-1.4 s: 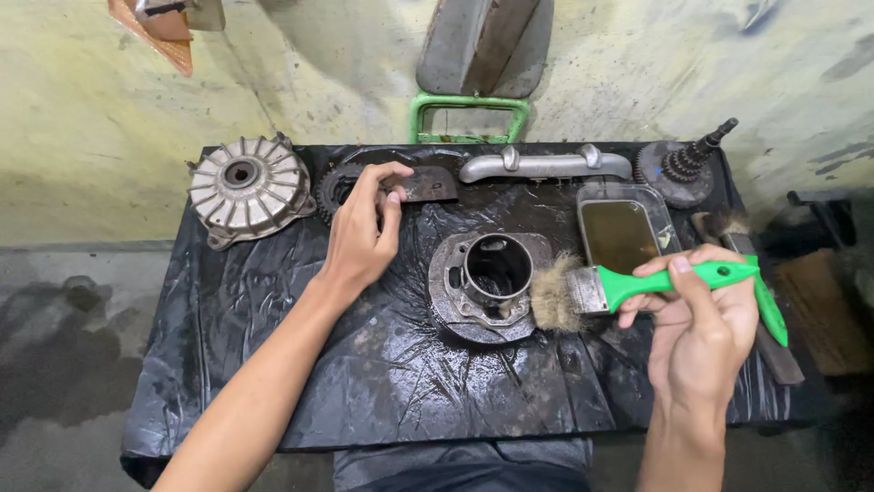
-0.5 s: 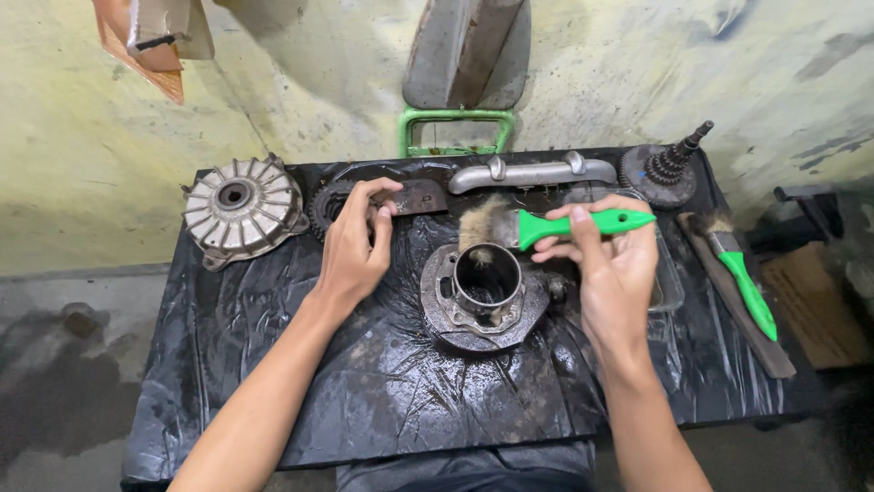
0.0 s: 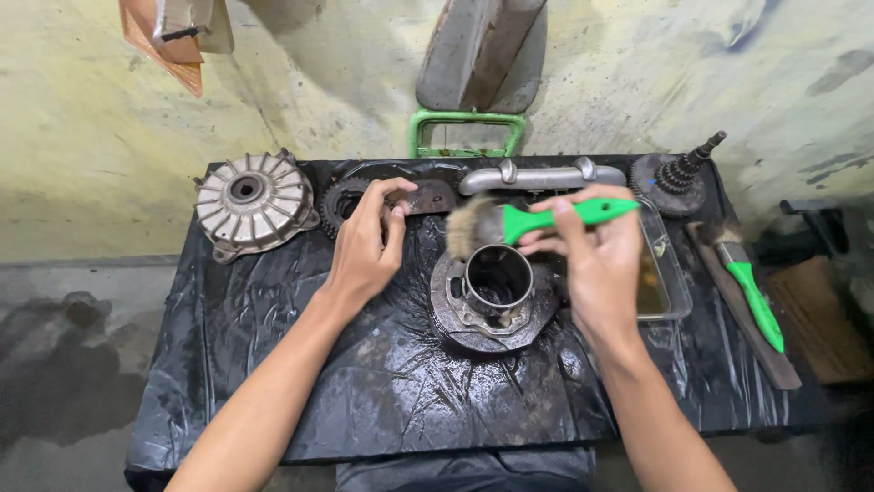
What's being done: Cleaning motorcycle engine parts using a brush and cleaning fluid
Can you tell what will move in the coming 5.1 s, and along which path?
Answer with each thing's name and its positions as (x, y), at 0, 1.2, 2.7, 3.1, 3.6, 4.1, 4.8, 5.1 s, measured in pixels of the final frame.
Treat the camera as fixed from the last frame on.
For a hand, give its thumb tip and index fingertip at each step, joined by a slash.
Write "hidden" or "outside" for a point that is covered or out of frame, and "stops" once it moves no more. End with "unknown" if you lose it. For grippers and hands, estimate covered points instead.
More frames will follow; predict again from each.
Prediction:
wide green-handled brush with frayed bristles: (537, 220) (455, 257) (587, 322) (632, 262) (621, 306) (627, 306) (634, 270) (630, 303)
right hand: (563, 203)/(580, 195) (450, 228)/(458, 222) (598, 310)/(607, 300) (649, 227)/(675, 215) (646, 276)/(680, 268) (656, 276)/(690, 274) (670, 244)/(699, 251) (662, 273)/(691, 278)

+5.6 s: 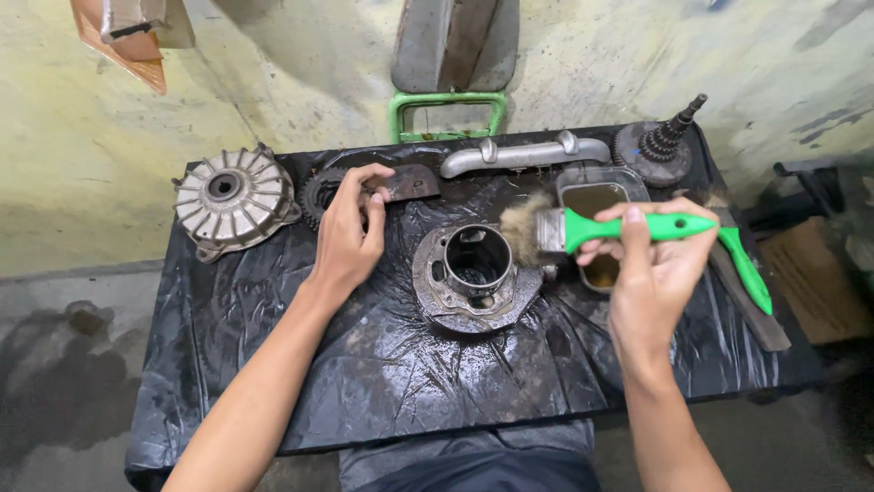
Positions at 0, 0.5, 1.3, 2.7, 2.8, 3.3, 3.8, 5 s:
wide green-handled brush with frayed bristles: (601, 230) (577, 215) (616, 312) (581, 331) (570, 331) (499, 362) (422, 361) (392, 348)
left hand: (375, 196)/(389, 173) (377, 195)/(387, 173) (377, 195)/(388, 175) (376, 199)/(387, 175) (376, 199)/(388, 176) (375, 198)/(387, 175) (377, 199)/(386, 175) (357, 190)/(370, 167)
right hand: (637, 210)/(665, 206) (607, 204)/(634, 210) (649, 293)/(691, 304) (615, 305)/(642, 312) (605, 306)/(629, 312) (515, 374)/(543, 373) (423, 389)/(405, 385) (364, 358)/(357, 372)

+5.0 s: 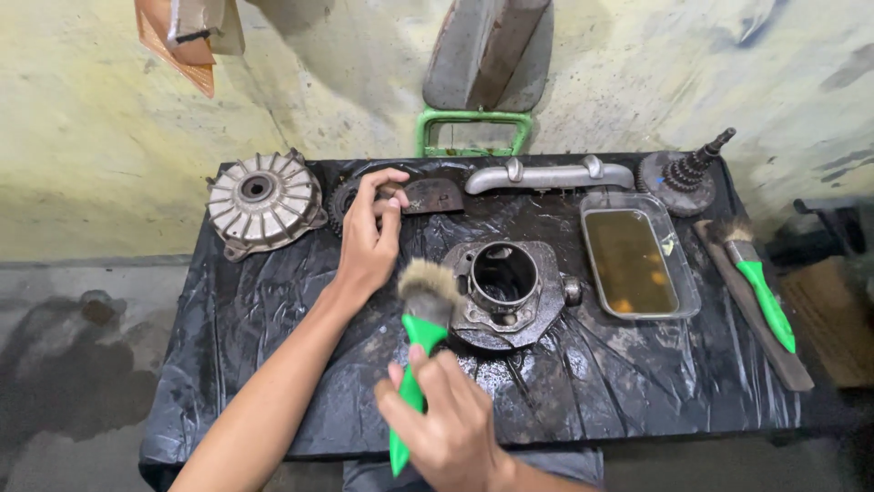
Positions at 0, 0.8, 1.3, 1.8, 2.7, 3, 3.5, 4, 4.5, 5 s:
wide green-handled brush with frayed bristles: (419, 358) (514, 400) (504, 380) (582, 363) (608, 246) (610, 257) (644, 289) (590, 245) (621, 259) (463, 248)
right hand: (391, 367)/(383, 380) (507, 415)/(501, 446) (497, 396)/(488, 416) (598, 376)/(636, 361) (627, 249)/(670, 256) (629, 258)/(668, 268) (665, 291)/(706, 306) (607, 246)/(639, 255) (639, 260)/(678, 269) (459, 235)/(487, 231)

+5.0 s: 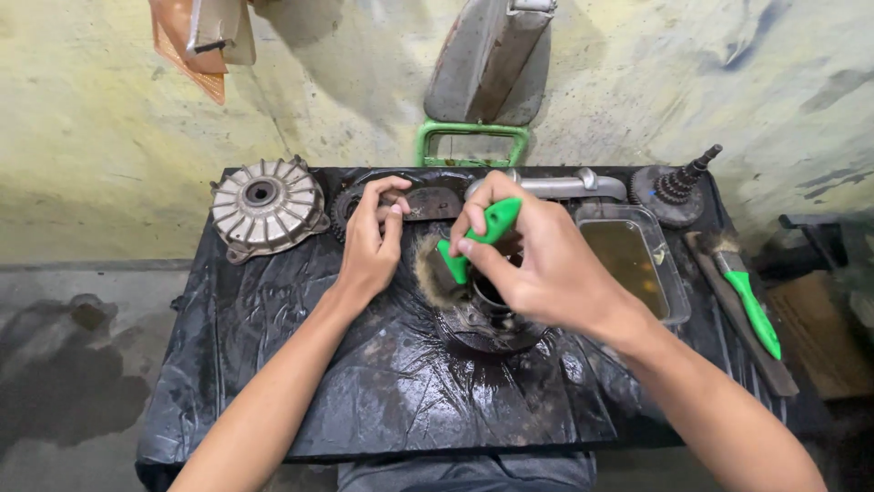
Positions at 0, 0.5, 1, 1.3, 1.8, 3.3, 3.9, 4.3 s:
wide green-handled brush with frayed bristles: (464, 251) (455, 271) (488, 308) (501, 310) (533, 312) (603, 323) (631, 261) (621, 253)
right hand: (460, 239)/(487, 235) (464, 275)/(471, 273) (491, 314)/(500, 314) (497, 302)/(516, 310) (539, 306)/(565, 309) (634, 317)/(678, 303) (668, 250)/(681, 247) (659, 232)/(666, 232)

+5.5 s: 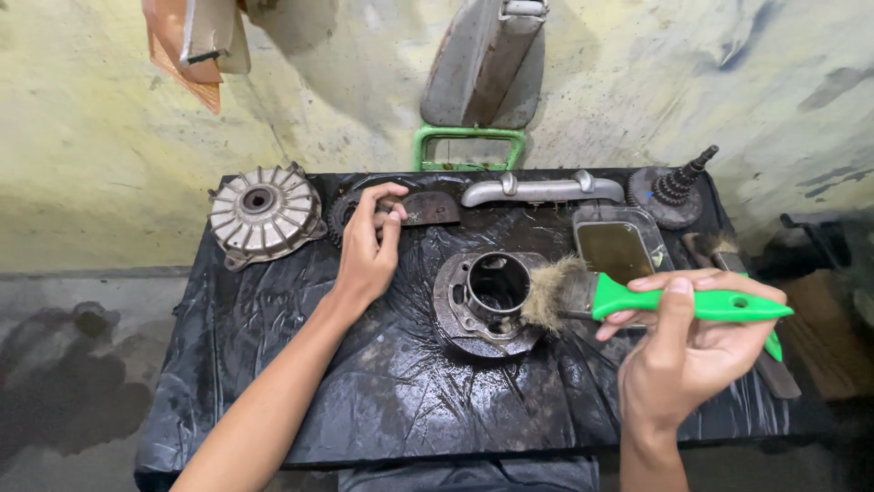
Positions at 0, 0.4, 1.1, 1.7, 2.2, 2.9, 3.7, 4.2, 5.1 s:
wide green-handled brush with frayed bristles: (642, 301) (645, 295) (628, 277) (632, 299) (590, 269) (567, 283) (481, 404) (562, 404) (497, 402)
right hand: (683, 277)/(708, 289) (685, 267)/(713, 281) (657, 262)/(680, 266) (671, 289)/(683, 275) (611, 275)/(606, 283) (584, 300)/(573, 312) (494, 473)/(488, 473) (580, 464)/(588, 469) (506, 456)/(510, 462)

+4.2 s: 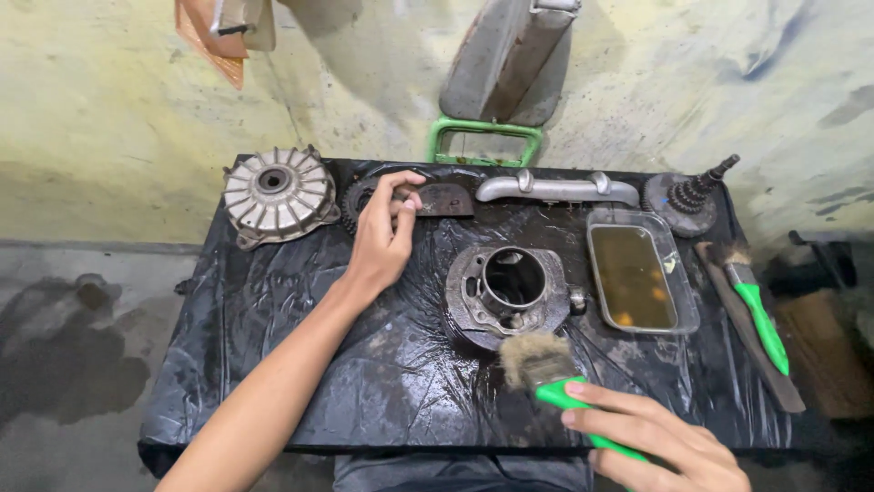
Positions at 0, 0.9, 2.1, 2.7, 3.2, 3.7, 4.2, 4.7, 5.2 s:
wide green-handled brush with frayed bristles: (574, 402) (508, 396) (598, 272) (570, 243) (488, 313) (485, 268) (582, 325) (486, 223) (559, 207)
right hand: (590, 462)/(597, 467) (516, 450)/(519, 455) (602, 288)/(618, 305) (578, 250)/(598, 260) (511, 328)/(510, 326) (509, 288)/(505, 286) (606, 350)/(619, 355) (475, 219)/(496, 209) (552, 179)/(568, 171)

